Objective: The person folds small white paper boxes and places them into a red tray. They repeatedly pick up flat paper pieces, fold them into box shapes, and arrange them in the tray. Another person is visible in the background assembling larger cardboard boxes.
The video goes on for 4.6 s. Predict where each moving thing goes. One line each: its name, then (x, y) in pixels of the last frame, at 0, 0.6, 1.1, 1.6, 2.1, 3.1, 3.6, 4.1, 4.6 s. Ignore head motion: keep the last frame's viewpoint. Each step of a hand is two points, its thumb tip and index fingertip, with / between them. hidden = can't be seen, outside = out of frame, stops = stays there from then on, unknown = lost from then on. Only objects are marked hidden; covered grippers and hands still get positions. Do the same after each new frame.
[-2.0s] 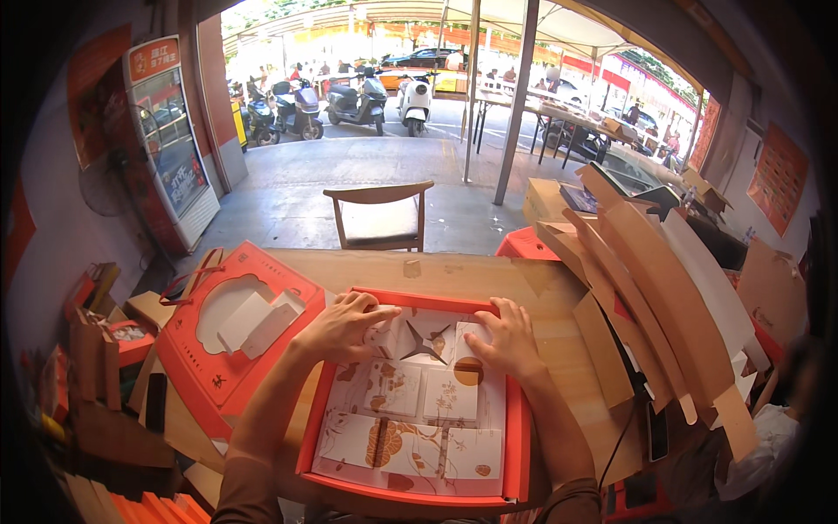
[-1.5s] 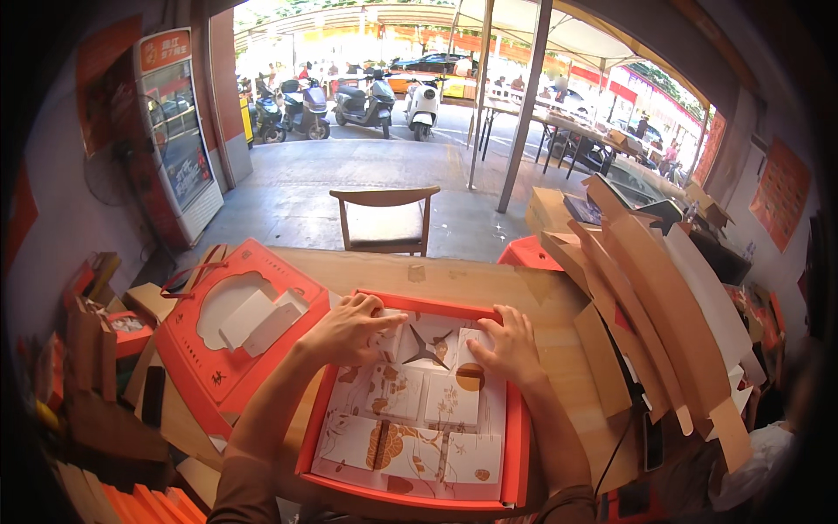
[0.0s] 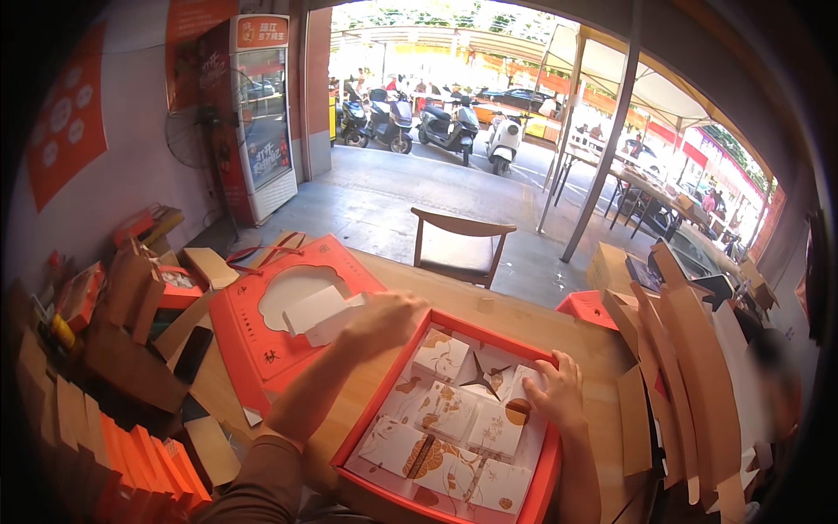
small white patterned paper box: (323, 314) (360, 309) (474, 380) (502, 402) (512, 422) (484, 434) (491, 435) (506, 430) (498, 356)
left hand: (408, 324)/(416, 307) (349, 327)/(343, 281) (471, 408)/(466, 339) (473, 435)/(483, 373) (469, 454)/(490, 423) (470, 396)/(484, 386) (471, 407)/(497, 397) (465, 429)/(498, 406) (470, 389)/(476, 334)
right hand: (526, 381)/(538, 363) (530, 373)/(544, 350) (472, 456)/(491, 382) (458, 435)/(481, 378) (521, 428)/(535, 372) (484, 421)/(509, 358) (489, 421)/(493, 383) (514, 396)/(515, 372) (519, 392)/(529, 341)

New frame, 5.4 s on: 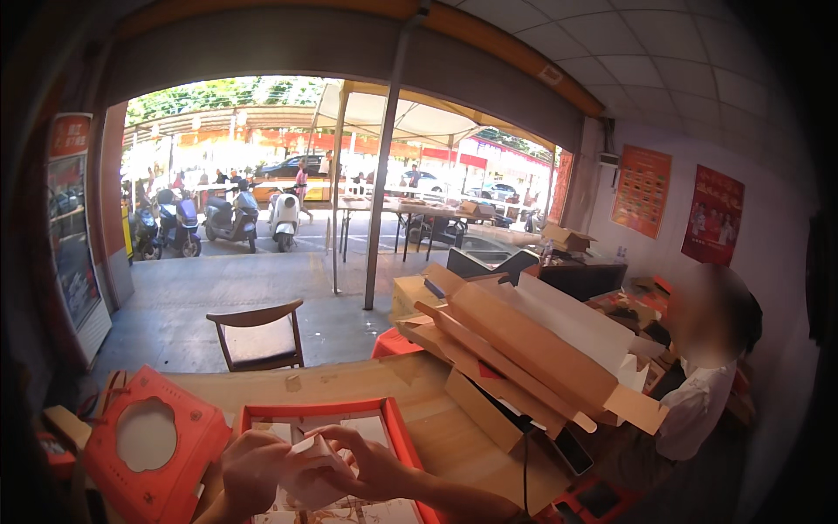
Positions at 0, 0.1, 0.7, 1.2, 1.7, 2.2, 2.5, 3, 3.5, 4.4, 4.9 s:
small white patterned paper box: (314, 474) (310, 473) (320, 473) (321, 475) (321, 469) (304, 463) (299, 465) (310, 472) (314, 472) (318, 457) (354, 401)
left hand: (292, 465)/(288, 448) (287, 458)/(288, 448) (309, 471)/(318, 452) (317, 472)/(316, 451) (304, 463)/(315, 445) (279, 445)/(283, 420) (279, 448)/(279, 422) (294, 463)/(307, 445) (299, 467)/(315, 449) (310, 473)/(305, 451) (279, 451)/(252, 397)
right hand: (325, 475)/(318, 428) (323, 480)/(317, 424) (328, 475)/(317, 433) (324, 487)/(313, 439) (323, 488)/(323, 428) (326, 490)/(323, 447) (328, 493)/(321, 455) (330, 488)/(324, 448) (326, 492)/(319, 447) (333, 470)/(340, 440) (359, 422)/(388, 415)

